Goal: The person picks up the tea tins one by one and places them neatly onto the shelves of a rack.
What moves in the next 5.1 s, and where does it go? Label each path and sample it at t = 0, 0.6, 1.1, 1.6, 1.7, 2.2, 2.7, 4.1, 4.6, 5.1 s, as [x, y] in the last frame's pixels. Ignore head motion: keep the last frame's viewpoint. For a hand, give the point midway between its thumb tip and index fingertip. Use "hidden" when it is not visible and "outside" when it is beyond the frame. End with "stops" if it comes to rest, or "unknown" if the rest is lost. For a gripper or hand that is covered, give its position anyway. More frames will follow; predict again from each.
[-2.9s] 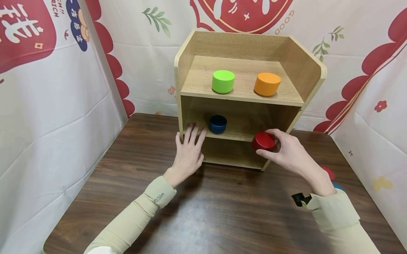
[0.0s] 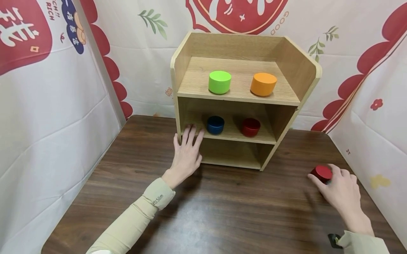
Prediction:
blue round tea tin: [333, 190] [333, 190] [333, 191] [329, 190] [328, 188] [320, 184] [306, 180] [274, 175] [258, 170] [244, 164]
right hand: [325, 171] [339, 192] [340, 192] [336, 189] [335, 187] [327, 183] [313, 180] [280, 176] [264, 171] [250, 165]

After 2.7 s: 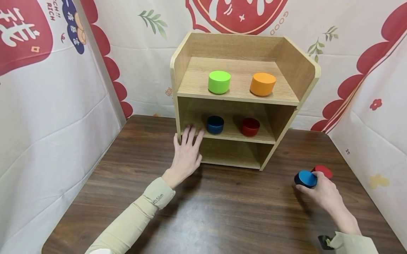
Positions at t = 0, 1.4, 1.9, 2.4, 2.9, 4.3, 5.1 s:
blue round tea tin: [305, 180] [274, 175] [258, 170] [244, 164] [232, 158] [212, 152] [211, 153]
right hand: [313, 180] [279, 176] [263, 171] [249, 165] [238, 158] [218, 152] [217, 153]

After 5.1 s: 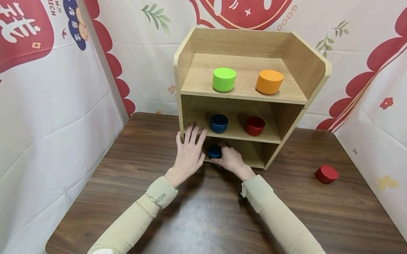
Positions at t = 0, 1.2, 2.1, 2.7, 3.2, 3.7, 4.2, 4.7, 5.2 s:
red round tea tin: [327, 174] [327, 174] [327, 174] [326, 173] [326, 174] [323, 173] [316, 173] [309, 174] [299, 173]
right hand: [221, 152] [268, 165] [333, 169] [334, 175] [334, 174] [330, 174] [323, 173] [315, 174] [304, 173]

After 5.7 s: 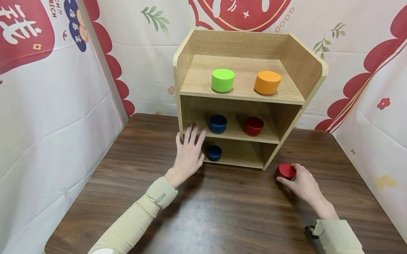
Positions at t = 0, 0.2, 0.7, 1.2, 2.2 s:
red round tea tin: [286, 172] [280, 173] [268, 171] [256, 163] [247, 155]
right hand: [291, 173] [286, 174] [274, 172] [261, 163] [252, 155]

